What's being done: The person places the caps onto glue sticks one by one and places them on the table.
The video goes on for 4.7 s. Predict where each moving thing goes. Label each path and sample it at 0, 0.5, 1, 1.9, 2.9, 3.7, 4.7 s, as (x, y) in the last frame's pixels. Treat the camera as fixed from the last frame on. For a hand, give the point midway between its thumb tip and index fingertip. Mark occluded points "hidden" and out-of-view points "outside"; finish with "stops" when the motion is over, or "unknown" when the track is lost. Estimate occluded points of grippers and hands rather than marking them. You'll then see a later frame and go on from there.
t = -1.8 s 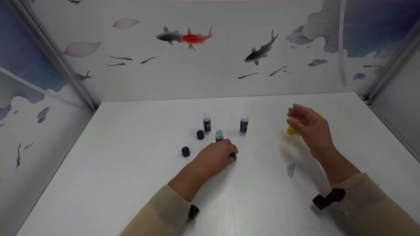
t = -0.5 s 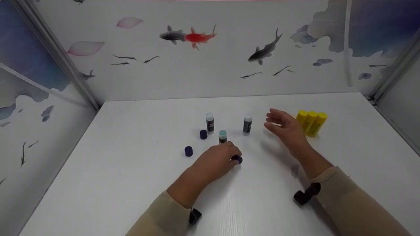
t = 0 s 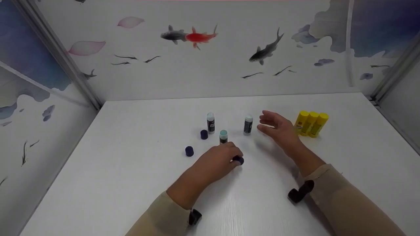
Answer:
dark-labelled glue stick: (248, 125) (248, 125) (248, 124) (248, 125) (257, 131) (265, 144) (273, 150)
right hand: (261, 119) (255, 119) (250, 120) (249, 124) (257, 129) (263, 143) (270, 150)

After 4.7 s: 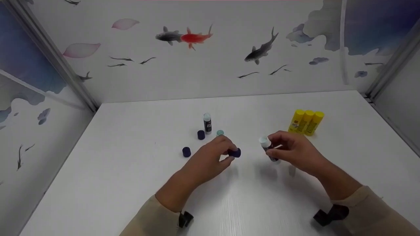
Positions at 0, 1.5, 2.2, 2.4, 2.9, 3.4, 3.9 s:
dark-labelled glue stick: (270, 149) (264, 154) (262, 159) (262, 159) (264, 160) stops
dark blue cap: (236, 153) (243, 153) (248, 157) (248, 158) (249, 159) (250, 160) (252, 161)
left hand: (238, 157) (246, 157) (250, 160) (251, 160) (251, 162) (252, 163) (254, 164)
right hand: (267, 149) (261, 157) (259, 162) stops

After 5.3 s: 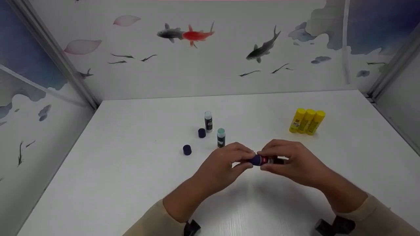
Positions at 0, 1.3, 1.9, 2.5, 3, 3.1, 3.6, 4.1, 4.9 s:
dark-labelled glue stick: (268, 161) (268, 161) (268, 163) (275, 160) (287, 151) (289, 150) (299, 143) (314, 130) (336, 119)
dark blue cap: (255, 160) (256, 161) (257, 161) (263, 157) (276, 144) (279, 143) (292, 131) (312, 116) (339, 102)
left hand: (257, 161) (258, 162) (259, 162) (250, 155) (228, 142) (224, 139) (207, 135) (194, 130) (196, 139)
right hand: (261, 164) (262, 165) (261, 166) (269, 162) (282, 152) (284, 150) (295, 139) (313, 124) (337, 111)

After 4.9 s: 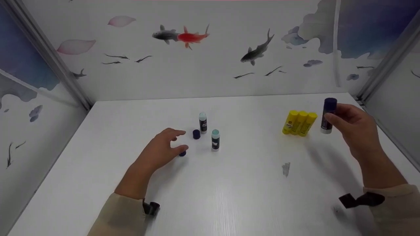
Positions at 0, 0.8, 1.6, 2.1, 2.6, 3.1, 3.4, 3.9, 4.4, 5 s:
dark-labelled glue stick: (327, 121) (323, 124) (316, 128) stops
dark blue cap: (330, 104) (332, 113) (322, 118) stops
left hand: (190, 140) (195, 149) (192, 152) (190, 152) (189, 152) stops
right hand: (328, 113) (325, 120) (317, 124) (318, 123) (316, 123) (317, 124) (317, 124) (318, 124) (324, 121) (331, 114)

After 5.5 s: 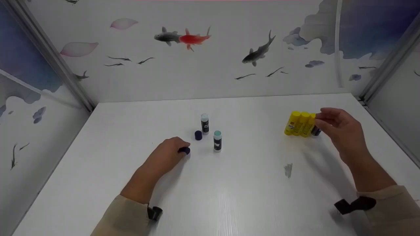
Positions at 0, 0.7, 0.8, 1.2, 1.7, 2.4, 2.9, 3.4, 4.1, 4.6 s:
dark blue cap: (185, 150) (188, 150) (188, 150) (189, 149) (191, 150) (196, 152) (200, 154) (201, 155) stops
left hand: (191, 151) (193, 151) (194, 151) (194, 151) (197, 153) (201, 155) (206, 156) (207, 157) stops
right hand: (319, 117) (296, 120) (292, 121) (274, 123) (255, 129) (238, 133) (228, 135) (220, 138) stops

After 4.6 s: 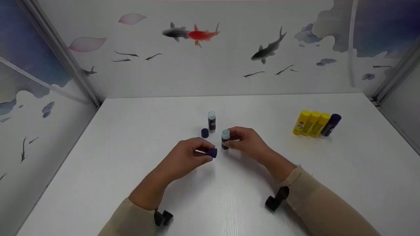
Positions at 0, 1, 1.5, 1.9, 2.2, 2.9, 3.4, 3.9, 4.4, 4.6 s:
glue stick with teal tip: (226, 140) (235, 145) (245, 148) (252, 151) (255, 150) (251, 154) (249, 156) (247, 159) (245, 162) (245, 163)
dark blue cap: (211, 153) (212, 153) (213, 153) (214, 153) (214, 153) (216, 154) (217, 154) (221, 156) (225, 159) (226, 159)
left hand: (217, 155) (217, 155) (218, 155) (218, 155) (219, 155) (221, 156) (223, 157) (227, 159) (230, 162) (231, 162)
right hand: (227, 139) (234, 144) (244, 147) (251, 151) (253, 150) (249, 155) (247, 158) (245, 161) (242, 164) (242, 165)

